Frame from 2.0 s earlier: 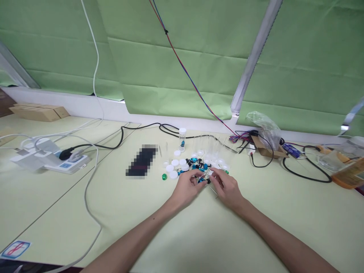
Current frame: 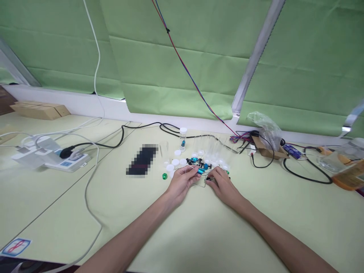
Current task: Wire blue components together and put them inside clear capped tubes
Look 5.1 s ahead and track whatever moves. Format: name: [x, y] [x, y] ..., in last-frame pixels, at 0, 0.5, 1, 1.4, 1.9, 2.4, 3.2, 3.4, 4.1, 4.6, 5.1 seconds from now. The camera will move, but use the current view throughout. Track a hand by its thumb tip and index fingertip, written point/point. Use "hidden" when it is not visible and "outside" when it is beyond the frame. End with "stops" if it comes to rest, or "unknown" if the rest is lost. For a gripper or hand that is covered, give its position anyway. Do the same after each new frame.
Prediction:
right hand: [208, 180]/[208, 180] [210, 178]/[208, 175] [209, 179]/[205, 176] [209, 177]/[207, 172] [209, 175]/[207, 172] [212, 175]/[206, 170] [210, 177]/[209, 171] stops

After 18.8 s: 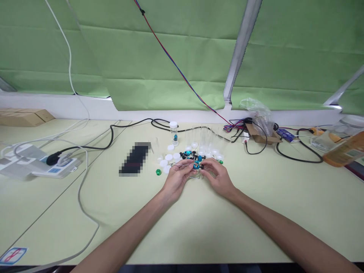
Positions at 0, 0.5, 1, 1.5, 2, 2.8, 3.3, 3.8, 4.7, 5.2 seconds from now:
right hand: [202, 170]/[200, 165] [202, 170]/[200, 165] [202, 170]/[199, 165] [202, 171]/[199, 165] [202, 169]/[200, 165] [201, 171]/[200, 169] [201, 171]/[200, 167] [201, 171]/[200, 168] [201, 171]/[200, 168] [200, 171]/[201, 173]

